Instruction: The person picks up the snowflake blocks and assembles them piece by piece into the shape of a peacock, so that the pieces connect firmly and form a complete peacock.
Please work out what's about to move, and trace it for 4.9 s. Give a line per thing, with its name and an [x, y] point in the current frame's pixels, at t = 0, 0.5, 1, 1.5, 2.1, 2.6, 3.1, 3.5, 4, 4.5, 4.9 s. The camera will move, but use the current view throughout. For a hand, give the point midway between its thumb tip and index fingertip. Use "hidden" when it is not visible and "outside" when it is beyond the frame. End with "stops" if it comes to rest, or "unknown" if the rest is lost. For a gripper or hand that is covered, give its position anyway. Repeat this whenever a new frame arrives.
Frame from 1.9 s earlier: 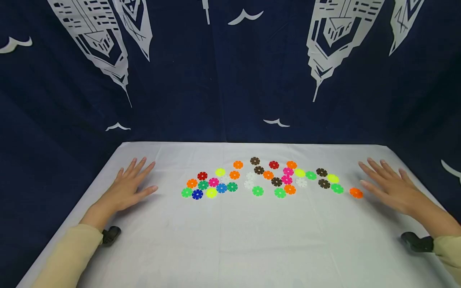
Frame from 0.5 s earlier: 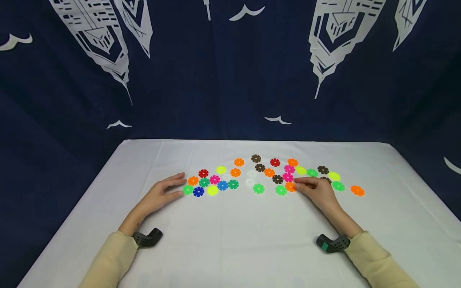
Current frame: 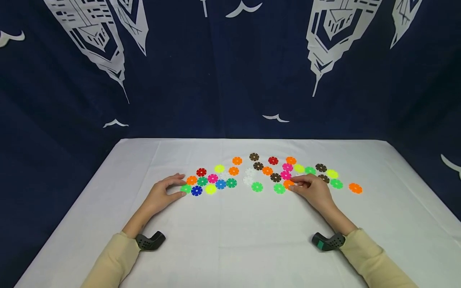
light green snowflake block: [186, 189] [183, 188] [225, 206] [241, 222] [241, 224] [237, 216] [233, 210] [234, 212] [237, 216] stops
orange snowflake block: [289, 185] [289, 186] [271, 204] [254, 222] [251, 225] [246, 218] [241, 218] [240, 221] [244, 224] stops
light green snowflake block: [279, 189] [279, 189] [279, 189] [279, 189] [279, 189] [279, 189] [279, 188] [277, 191] [251, 211] [248, 214] [245, 216]
left hand: [191, 188] [187, 188] [227, 204] [246, 219] [245, 221] [241, 213] [238, 213] [238, 215] [240, 218] stops
right hand: [296, 184] [297, 184] [279, 204] [258, 224] [255, 228] [254, 218] [285, 186] [280, 191] [256, 214] [251, 218] [249, 221]

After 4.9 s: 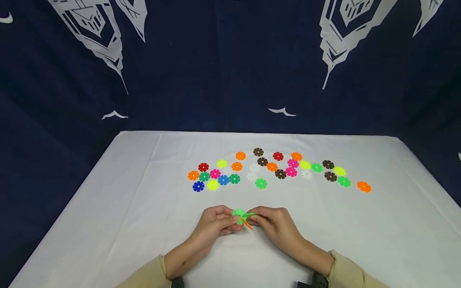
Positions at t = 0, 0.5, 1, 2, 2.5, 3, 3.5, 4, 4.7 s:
light green snowflake block: [239, 216] [239, 216] [239, 209] [242, 212] [242, 214] [241, 217] [236, 206] [236, 206] [241, 215]
orange snowflake block: [247, 224] [246, 224] [244, 220] [243, 224] [243, 226] [241, 229] [239, 218] [238, 219] [237, 228]
light green snowflake block: [249, 214] [248, 215] [249, 214] [251, 220] [251, 222] [249, 226] [245, 213] [245, 216] [245, 228]
brown snowflake block: [280, 174] [280, 174] [281, 172] [255, 209] [253, 210] [249, 215] [245, 204] [246, 207] [252, 219]
white snowflake block: [252, 176] [252, 176] [252, 176] [252, 176] [252, 176] [252, 176] [252, 176] [253, 177] [251, 207]
left hand: [244, 218] [243, 217] [243, 211] [243, 212] [244, 213] [244, 217] [240, 208] [240, 209] [244, 214]
right hand: [253, 219] [251, 220] [283, 171] [262, 211] [258, 213] [253, 221] [262, 178] [258, 178] [257, 210]

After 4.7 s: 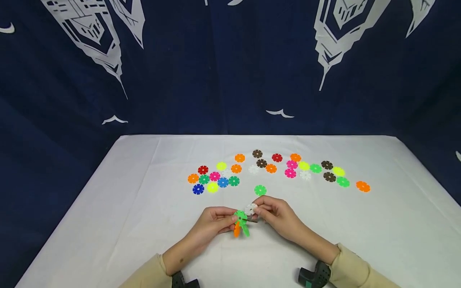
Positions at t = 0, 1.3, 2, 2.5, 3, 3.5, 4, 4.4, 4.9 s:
light green snowflake block: [241, 217] [239, 216] [239, 218] [242, 224] [243, 233] [242, 241] [240, 216] [237, 211] [234, 208]
orange snowflake block: [237, 230] [234, 227] [233, 228] [233, 235] [234, 242] [233, 247] [239, 227] [242, 221] [243, 211]
light green snowflake block: [245, 230] [242, 228] [242, 231] [241, 239] [242, 246] [240, 255] [247, 224] [248, 214] [243, 201]
brown snowflake block: [251, 221] [248, 220] [248, 224] [250, 234] [250, 241] [249, 251] [248, 214] [243, 203] [233, 197]
white snowflake block: [251, 209] [248, 212] [247, 215] [252, 225] [254, 232] [254, 240] [243, 206] [236, 201] [225, 200]
pink snowflake block: [290, 173] [288, 173] [290, 172] [253, 212] [247, 221] [247, 230] [235, 203] [229, 203] [222, 206]
left hand: [244, 215] [242, 214] [242, 215] [245, 222] [247, 229] [247, 235] [241, 215] [240, 214] [237, 213]
right hand: [257, 212] [295, 170] [292, 169] [260, 212] [253, 224] [253, 232] [268, 187] [265, 191] [269, 198]

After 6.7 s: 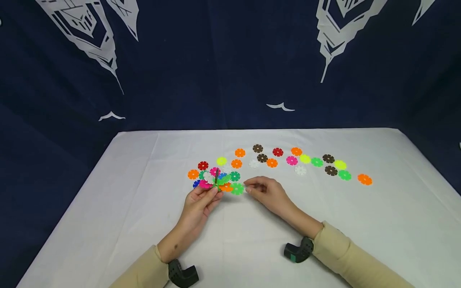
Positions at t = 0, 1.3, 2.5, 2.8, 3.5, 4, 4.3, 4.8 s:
light green snowflake block: [218, 184] [231, 199] [235, 204] [234, 205] [232, 201] [235, 203] [237, 207] [238, 208]
orange snowflake block: [225, 188] [239, 206] [243, 211] [243, 212] [241, 208] [243, 211] [245, 215] [243, 217]
light green snowflake block: [225, 179] [241, 197] [244, 202] [243, 203] [240, 199] [242, 203] [246, 207] [248, 210]
brown snowflake block: [216, 177] [232, 192] [237, 198] [236, 198] [234, 193] [237, 196] [240, 199] [244, 201]
white snowflake block: [208, 178] [223, 195] [227, 200] [227, 201] [225, 197] [227, 199] [232, 200] [237, 197]
pink snowflake block: [205, 184] [218, 198] [221, 203] [220, 203] [219, 199] [222, 201] [225, 203] [229, 200]
light green snowflake block: [238, 189] [250, 206] [254, 209] [253, 211] [252, 209] [254, 215] [255, 219] [252, 226]
dark green snowflake block: [234, 176] [255, 194] [253, 198] [252, 199] [251, 196] [254, 200] [257, 206] [259, 212]
pink snowflake block: [292, 160] [292, 160] [292, 160] [292, 160] [292, 160] [292, 158] [288, 166] [255, 192]
left hand: [220, 189] [233, 206] [236, 209] [236, 210] [235, 207] [237, 208] [240, 211] [240, 211]
right hand: [251, 186] [263, 195] [261, 199] [259, 201] [288, 164] [297, 159] [294, 161] [262, 189]

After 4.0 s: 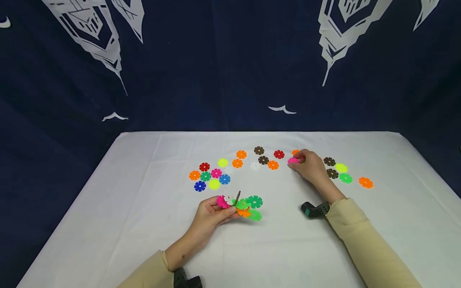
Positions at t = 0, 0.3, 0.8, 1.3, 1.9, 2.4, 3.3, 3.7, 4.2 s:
light green snowflake block: [236, 205] [238, 209] [239, 210] [239, 211] [239, 212] [239, 211] [243, 216] [243, 220] [244, 221]
orange snowflake block: [243, 213] [246, 217] [244, 219] [244, 221] [243, 222] [244, 219] [244, 228] [244, 231] [245, 233]
light green snowflake block: [243, 204] [246, 208] [248, 211] [248, 213] [248, 215] [249, 213] [250, 223] [250, 225] [251, 228]
brown snowflake block: [238, 198] [241, 201] [245, 203] [245, 204] [245, 206] [245, 205] [251, 213] [252, 216] [252, 218]
white snowflake block: [228, 200] [233, 202] [238, 199] [238, 200] [240, 201] [239, 202] [246, 207] [246, 210] [247, 210]
pink snowflake block: [223, 202] [226, 204] [230, 201] [230, 203] [231, 203] [230, 202] [236, 205] [238, 208] [239, 210]
light green snowflake block: [255, 216] [256, 221] [253, 227] [251, 229] [249, 231] [250, 225] [248, 238] [247, 242] [247, 243]
dark green snowflake block: [255, 202] [258, 207] [260, 213] [258, 215] [258, 219] [258, 213] [260, 228] [260, 232] [260, 234]
pink snowflake block: [293, 161] [289, 168] [256, 194] [253, 195] [252, 198] [253, 197] [260, 208] [261, 212] [262, 214]
white snowflake block: [302, 172] [302, 172] [302, 172] [302, 172] [302, 172] [301, 172] [281, 178] [255, 198] [252, 198]
left hand: [238, 210] [240, 212] [241, 212] [240, 215] [240, 214] [242, 213] [244, 217] [245, 220] [245, 221]
right hand: [298, 162] [295, 164] [263, 191] [261, 193] [259, 195] [308, 170] [288, 177] [261, 196] [258, 195]

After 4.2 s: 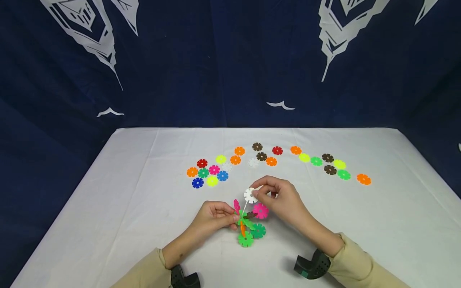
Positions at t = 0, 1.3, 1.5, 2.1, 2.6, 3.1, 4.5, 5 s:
orange snowflake block: [243, 230] [239, 232] [240, 232] [240, 222] [238, 231] [237, 235] [234, 234] [238, 225]
light green snowflake block: [249, 225] [247, 229] [248, 228] [247, 217] [246, 230] [245, 234] [243, 234] [246, 222]
brown snowflake block: [251, 215] [249, 220] [249, 219] [247, 208] [250, 222] [252, 227] [249, 226] [249, 214]
white snowflake block: [245, 207] [245, 212] [243, 212] [242, 202] [248, 212] [249, 218] [248, 218] [246, 206]
light green snowflake block: [246, 239] [240, 243] [241, 241] [244, 233] [236, 244] [234, 247] [231, 245] [239, 236]
dark green snowflake block: [258, 231] [254, 236] [255, 235] [256, 223] [251, 241] [250, 246] [247, 246] [254, 231]
pink snowflake block: [261, 210] [257, 219] [255, 217] [257, 204] [262, 223] [262, 229] [260, 231] [260, 212]
white snowflake block: [251, 195] [248, 202] [246, 202] [246, 192] [256, 207] [259, 213] [258, 214] [253, 199]
orange snowflake block: [272, 161] [272, 161] [272, 161] [271, 161] [262, 172] [245, 195] [244, 201] [236, 193]
right hand: [257, 192] [253, 200] [251, 200] [275, 158] [266, 171] [249, 193] [247, 196] [267, 155]

